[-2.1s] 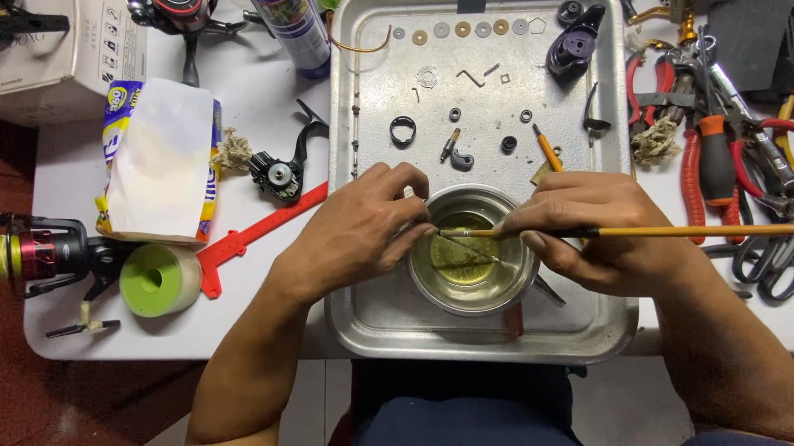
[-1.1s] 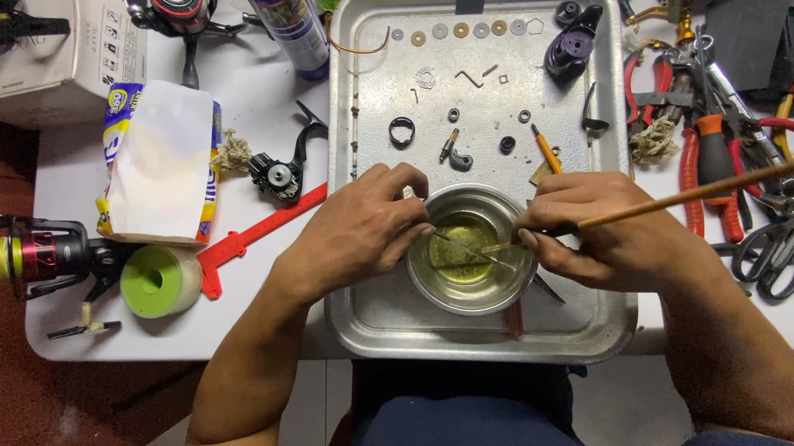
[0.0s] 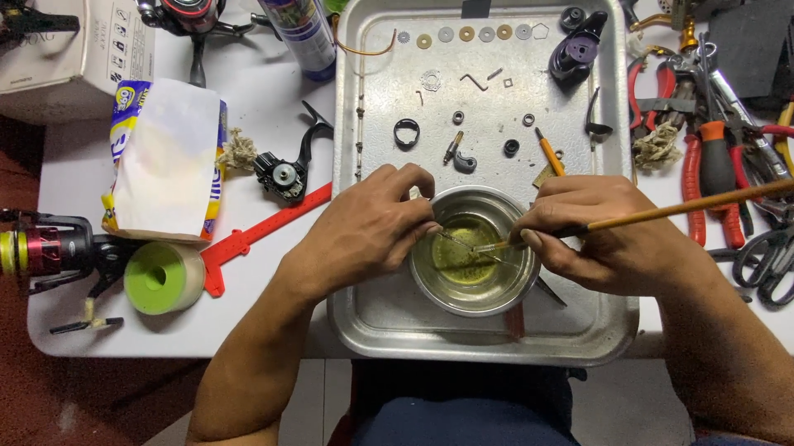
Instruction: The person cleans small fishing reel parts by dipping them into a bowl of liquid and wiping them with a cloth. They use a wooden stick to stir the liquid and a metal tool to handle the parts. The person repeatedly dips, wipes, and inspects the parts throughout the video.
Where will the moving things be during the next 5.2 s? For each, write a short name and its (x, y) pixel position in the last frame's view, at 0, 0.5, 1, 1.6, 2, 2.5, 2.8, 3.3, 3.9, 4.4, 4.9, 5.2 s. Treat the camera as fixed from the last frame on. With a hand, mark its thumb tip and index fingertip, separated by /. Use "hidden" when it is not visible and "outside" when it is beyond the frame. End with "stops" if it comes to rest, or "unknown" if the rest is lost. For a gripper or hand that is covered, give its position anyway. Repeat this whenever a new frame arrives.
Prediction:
long wooden-handled paintbrush: (645, 216) (641, 234) (635, 248) (635, 216) (631, 224) (633, 230) (636, 230) (653, 189) (636, 219) (637, 227) (720, 158) (649, 174)
right hand: (524, 236)/(516, 235) (522, 243)/(502, 232) (516, 247)/(497, 234) (533, 230)/(508, 225) (522, 233)/(500, 227) (525, 236)/(502, 233) (525, 238)/(500, 231) (527, 231)/(532, 233) (519, 243)/(505, 240) (524, 243)/(504, 235) (645, 160)/(605, 154) (669, 130)/(586, 99)

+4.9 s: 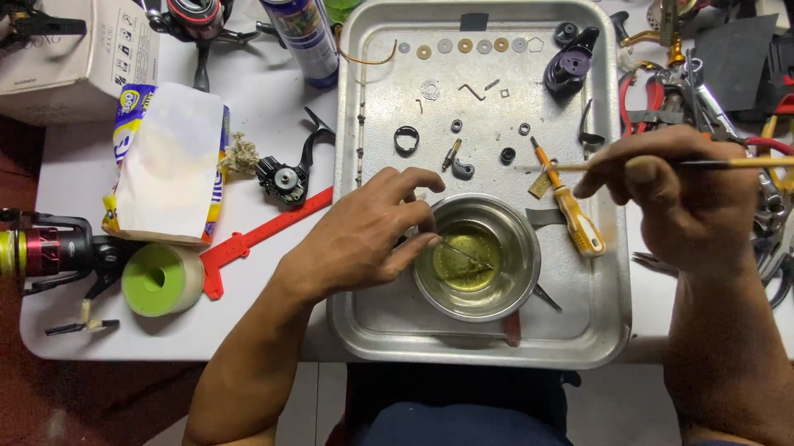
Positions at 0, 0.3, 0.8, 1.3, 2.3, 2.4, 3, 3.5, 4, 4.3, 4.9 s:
long wooden-handled paintbrush: (707, 164) (644, 177) (633, 15) (602, 40) (618, 47) stops
left hand: (438, 245)/(425, 229) (435, 249)/(429, 231) (432, 251)/(430, 228) (432, 248)/(430, 226) (422, 243)/(424, 228) (425, 246)/(428, 231) (432, 249)/(434, 233) (433, 233)/(434, 236) (439, 243)/(437, 253) (452, 240)/(452, 240) (435, 226)/(435, 216)
right hand: (638, 167)/(600, 161) (660, 140)/(581, 109) (616, 18)/outside (592, 17)/outside (488, 244)/(476, 232) (486, 252)/(493, 241) (493, 264)/(496, 256) (459, 264)/(459, 254) (479, 287)/(474, 277) (467, 269)/(464, 256) (498, 271)/(504, 255)

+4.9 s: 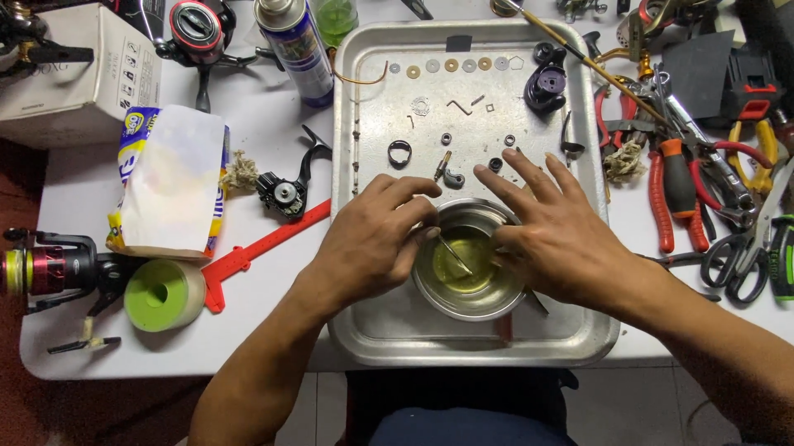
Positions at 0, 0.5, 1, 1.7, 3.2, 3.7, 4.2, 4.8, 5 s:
thin metal reel shaft: (454, 254) (462, 257) (456, 247) (451, 229) (462, 229) (460, 230) (480, 225) (519, 266) (537, 270)
left hand: (430, 232)/(430, 222) (439, 235)/(439, 230) (450, 242)/(454, 234) (419, 214)/(414, 211) (421, 211)/(420, 207) (417, 210)/(416, 206) (427, 202)/(430, 177) (446, 236)/(451, 206) (451, 241)/(458, 208)
right hand: (492, 273)/(497, 259) (493, 267)/(506, 263) (464, 264)/(457, 243) (473, 263)/(487, 256) (497, 266)/(485, 231) (502, 277)/(503, 266) (519, 253)/(520, 236) (554, 279)/(572, 267) (563, 282)/(582, 274)

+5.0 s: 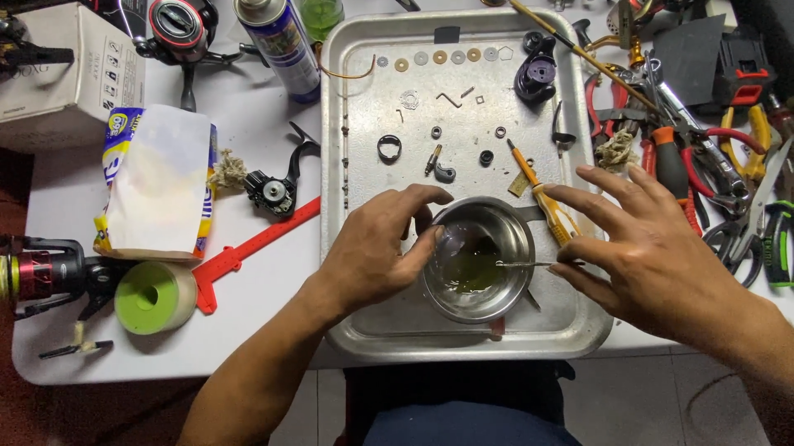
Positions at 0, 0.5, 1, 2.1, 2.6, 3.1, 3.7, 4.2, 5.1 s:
thin metal reel shaft: (528, 264) (503, 253) (502, 254) (523, 248) (533, 235) (514, 209) (468, 218) (462, 232) (452, 247)
crumpled white tissue: (383, 216) (383, 216) (383, 216) (383, 216) (393, 211) (399, 208) (432, 212) (454, 248) (454, 217)
left hand: (441, 236)/(447, 203) (443, 238)/(438, 207) (471, 264)/(480, 247) (483, 264)/(484, 252) (447, 229)/(454, 185) (410, 217)/(403, 178) (433, 220)/(440, 196) (457, 248)/(470, 216) (446, 220)/(452, 201)
right hand: (555, 275)/(574, 266) (540, 265)/(549, 249) (537, 260)/(548, 248) (565, 251)/(576, 244) (584, 238)/(592, 222) (569, 201)/(574, 193) (487, 228)/(490, 213) (468, 229)/(472, 214) (496, 220)/(495, 211)

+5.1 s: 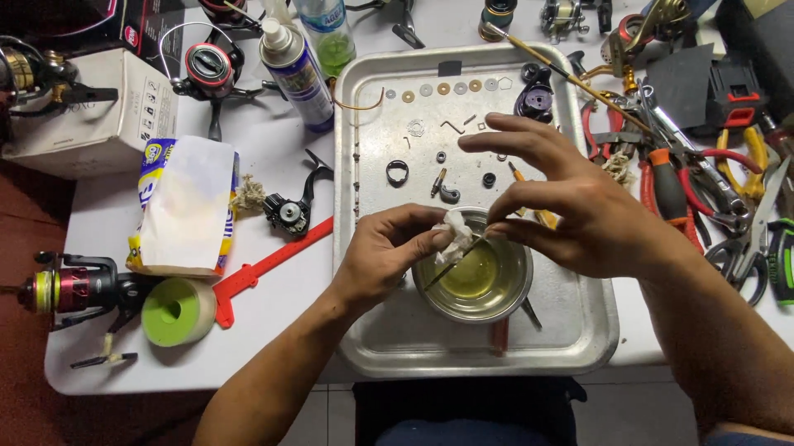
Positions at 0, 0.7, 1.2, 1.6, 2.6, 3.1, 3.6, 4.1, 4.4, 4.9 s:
thin metal reel shaft: (453, 263) (424, 214) (439, 212) (481, 190) (466, 203) (480, 228) (464, 192) (465, 211) (451, 184) (434, 170)
crumpled white tissue: (454, 235) (423, 223) (445, 218) (474, 194) (489, 197) (526, 196) (523, 167) (524, 182) (555, 155) (552, 147)
left hand: (447, 238)/(454, 221) (420, 221)/(433, 227) (439, 240)/(453, 204) (471, 249)/(464, 233) (450, 242)/(462, 263) (461, 257)/(452, 281) (438, 238)/(433, 253) (444, 236)/(418, 256) (431, 215)/(404, 243) (408, 197)/(409, 245)
right hand: (492, 237)/(492, 229) (453, 212)/(456, 184) (457, 230)/(450, 233) (471, 203)/(461, 197) (491, 217)/(473, 201) (513, 200)/(504, 201) (527, 173)/(509, 159) (523, 174)/(513, 174) (548, 163)/(552, 141) (550, 149)/(555, 153)

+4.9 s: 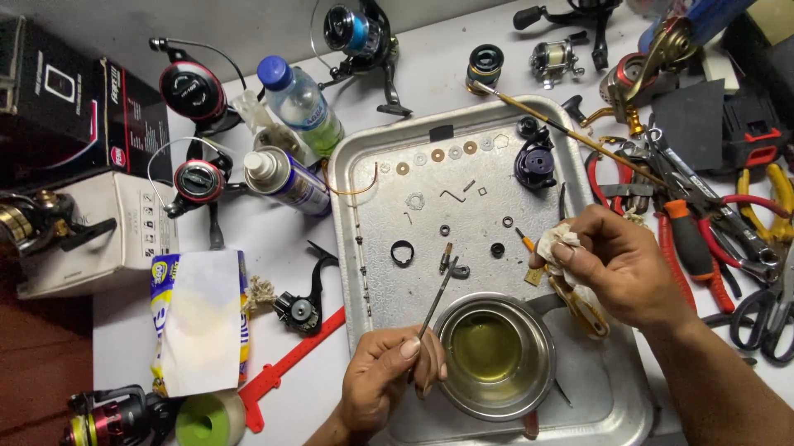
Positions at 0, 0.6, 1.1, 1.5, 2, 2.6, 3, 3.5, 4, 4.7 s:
thin metal reel shaft: (437, 301) (443, 302) (451, 316) (491, 359) (491, 414) (490, 413) (493, 411) (493, 411) (493, 417) (494, 410)
crumpled white tissue: (557, 245) (573, 259) (557, 274) (548, 294) (537, 318) (525, 345) (522, 360) (525, 354) (528, 348) (530, 344)
left hand: (414, 343)/(422, 389) (422, 342)/(437, 386) (428, 356)/(435, 401) (469, 398)/(469, 435) (491, 417)/(492, 405) (493, 415)/(494, 411) (495, 416)/(502, 402) (496, 423)/(500, 419) (494, 421)/(500, 418) (497, 429)/(496, 410)
right hand: (556, 252)/(562, 254) (583, 266)/(546, 253) (559, 269)/(543, 278) (529, 323)/(512, 329) (494, 352)/(504, 369) (495, 352)/(500, 369) (490, 389)/(494, 372) (499, 346)/(500, 359) (496, 365)/(497, 367) (500, 362)/(498, 362)

